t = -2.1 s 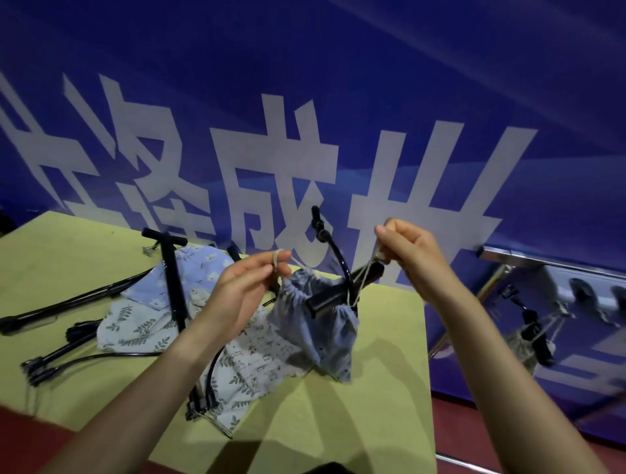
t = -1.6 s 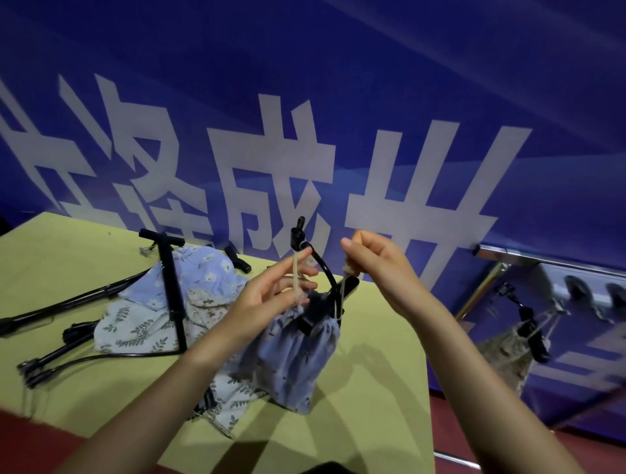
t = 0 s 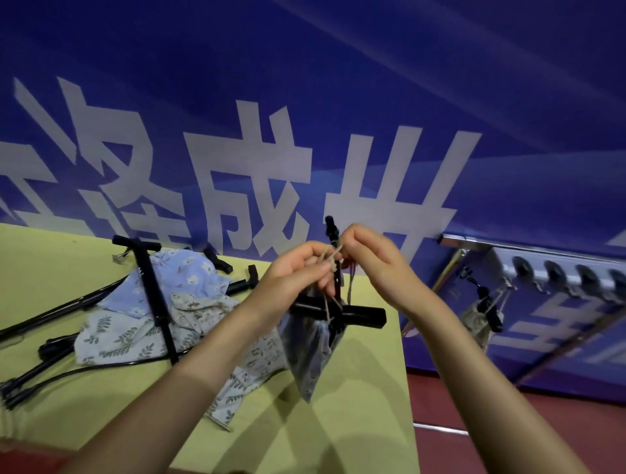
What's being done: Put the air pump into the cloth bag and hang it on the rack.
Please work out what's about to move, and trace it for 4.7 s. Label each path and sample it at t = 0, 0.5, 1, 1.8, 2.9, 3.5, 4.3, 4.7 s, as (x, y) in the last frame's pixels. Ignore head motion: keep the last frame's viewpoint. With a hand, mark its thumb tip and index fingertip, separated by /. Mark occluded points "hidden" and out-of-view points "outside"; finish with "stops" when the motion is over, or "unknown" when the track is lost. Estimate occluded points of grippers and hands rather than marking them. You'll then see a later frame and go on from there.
blue drawstring cloth bag: (309, 352) (336, 363) (458, 349) (518, 352) (508, 342) (500, 339) stops
black air pump: (335, 316) (362, 333) (474, 331) (528, 335) (509, 328) (534, 327) stops
left hand: (331, 264)/(341, 263) (363, 274)/(363, 280) (499, 283)/(494, 292) (537, 296)/(551, 301) (531, 295)/(545, 300) (502, 289)/(513, 296) (258, 345)/(266, 350) (203, 352)/(203, 360)
right hand: (339, 242)/(338, 257) (392, 289)/(387, 300) (508, 282)/(514, 296) (547, 298)/(548, 305) (531, 304)/(526, 303) (548, 294)/(545, 300) (327, 343)/(322, 351) (302, 348)/(298, 355)

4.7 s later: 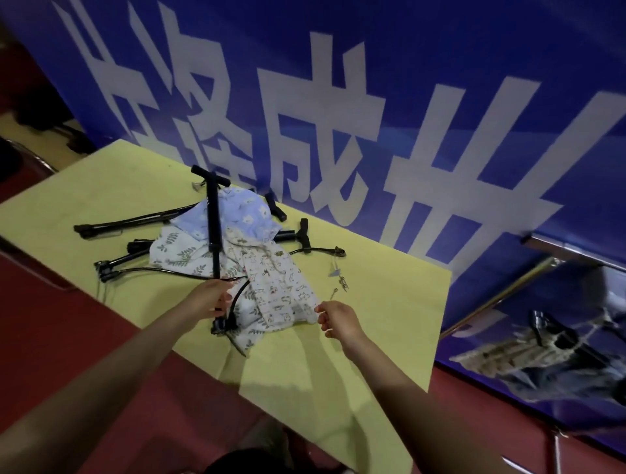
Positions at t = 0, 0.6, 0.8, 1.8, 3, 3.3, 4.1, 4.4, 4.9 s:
cream patterned cloth bag: (276, 283) (276, 283) (272, 278) (274, 269) (316, 282) (305, 286) (308, 277) (292, 272) (287, 279)
left hand: (234, 285)/(234, 291) (220, 233)/(219, 241) (221, 229)/(222, 233) (256, 206)/(265, 217) (300, 236)/(318, 237) (294, 261)/(315, 245) (262, 252)/(269, 257) (254, 225)/(277, 232) (265, 237)/(275, 250)
right hand: (323, 309)/(316, 314) (273, 248)/(261, 259) (254, 233)/(263, 238) (277, 218)/(270, 242) (338, 285)/(337, 290) (324, 282)/(327, 280) (345, 263)/(340, 251) (333, 270)/(322, 265) (331, 286)/(323, 286)

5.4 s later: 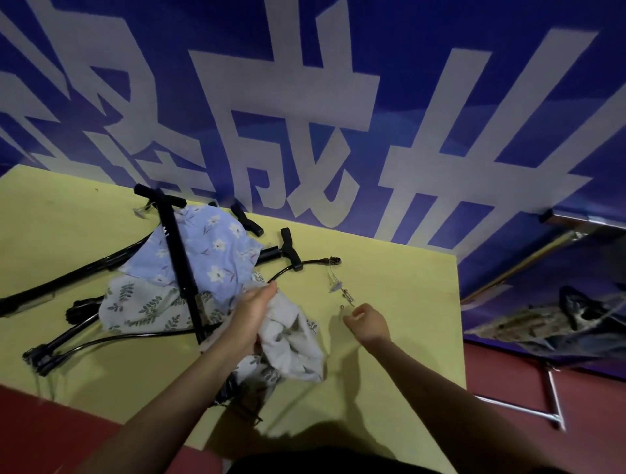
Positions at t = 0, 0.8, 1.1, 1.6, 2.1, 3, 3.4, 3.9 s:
cream patterned cloth bag: (289, 337) (285, 330) (303, 323) (278, 376) (336, 383) (322, 385) stops
black air pump: (188, 285) (188, 285) (188, 285) (188, 285) (188, 285) (188, 285) (189, 284) (196, 262)
small metal inflation needle: (341, 310) (341, 299) (331, 319) (310, 364) hidden hidden hidden hidden
left hand: (277, 285)/(281, 297) (271, 283)/(278, 287) (295, 294)/(312, 295) (248, 346)/(277, 340) (291, 325)/(305, 325) (184, 310)/(190, 312) (165, 273)/(169, 276) (192, 248)/(186, 258)
right hand: (345, 315)/(352, 318) (340, 306)/(337, 316) (297, 320)/(300, 341) (314, 367)/(311, 376) (355, 379)/(373, 402) (220, 366)/(246, 361) (207, 390)/(230, 369) (247, 341)/(251, 339)

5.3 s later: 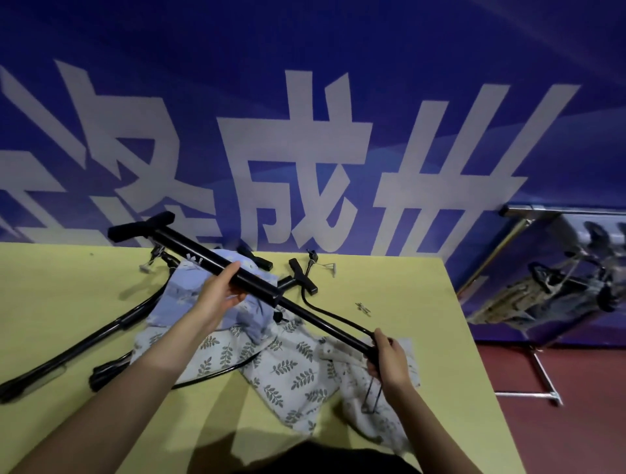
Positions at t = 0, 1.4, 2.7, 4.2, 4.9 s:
black air pump: (249, 283) (261, 277) (253, 277) (256, 300) (242, 301)
left hand: (238, 265)/(246, 273) (272, 273)/(278, 280) (263, 272)/(263, 279) (264, 298)/(263, 301) (257, 294)/(253, 289)
right hand: (375, 332)/(375, 348) (356, 311)/(347, 318) (285, 277)/(287, 276) (310, 267)/(308, 266) (276, 222)/(274, 226)

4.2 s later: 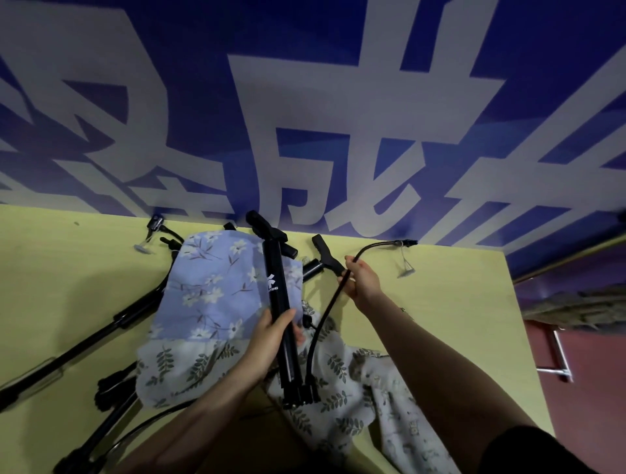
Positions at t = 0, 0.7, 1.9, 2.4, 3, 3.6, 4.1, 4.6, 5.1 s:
black air pump: (281, 308) (267, 343) outside (185, 472) (304, 455) (400, 431) (430, 389) (514, 390) (572, 427)
left hand: (293, 311)/(291, 315) (291, 329)/(285, 320) (168, 456)/(188, 451) (204, 461)/(222, 456) (336, 438)/(337, 450) (373, 389)/(384, 398) (334, 412)/(334, 401) (401, 422)/(415, 417) (441, 460)/(464, 462)
right hand: (347, 263)/(345, 261) (325, 243)/(322, 250) (232, 315)/(232, 329) (265, 374)/(273, 375) (404, 388)/(394, 381) (441, 369)/(447, 384) (489, 355)/(492, 366) (463, 406)/(450, 403) (499, 424)/(499, 427)

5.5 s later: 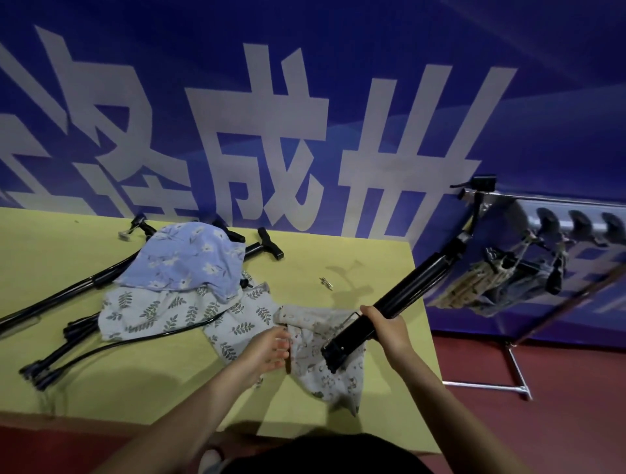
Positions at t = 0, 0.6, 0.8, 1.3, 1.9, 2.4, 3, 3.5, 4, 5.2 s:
cream patterned cloth bag: (323, 357) (324, 353) (325, 356) (331, 347) (312, 344) (305, 355) (314, 332) (324, 325) (327, 306) (313, 302)
black air pump: (396, 300) (398, 255) (395, 260) (398, 257) (371, 276) (334, 313) (335, 290) (340, 278) (340, 272) (318, 268)
left hand: (285, 331)/(292, 340) (286, 308)/(287, 318) (293, 299)/(290, 313) (313, 292)/(320, 283) (310, 270)/(323, 260) (295, 280)/(298, 287) (292, 270)/(304, 270) (299, 259)/(302, 277) (291, 260)/(309, 259) (297, 212)/(299, 220)
right hand: (360, 309)/(364, 316) (356, 263)/(358, 269) (359, 264)/(361, 270) (361, 258)/(361, 261) (324, 307)/(324, 305) (335, 268)/(325, 277) (332, 252)/(332, 252) (328, 240)/(336, 255) (323, 240)/(329, 250) (324, 296)/(331, 308)

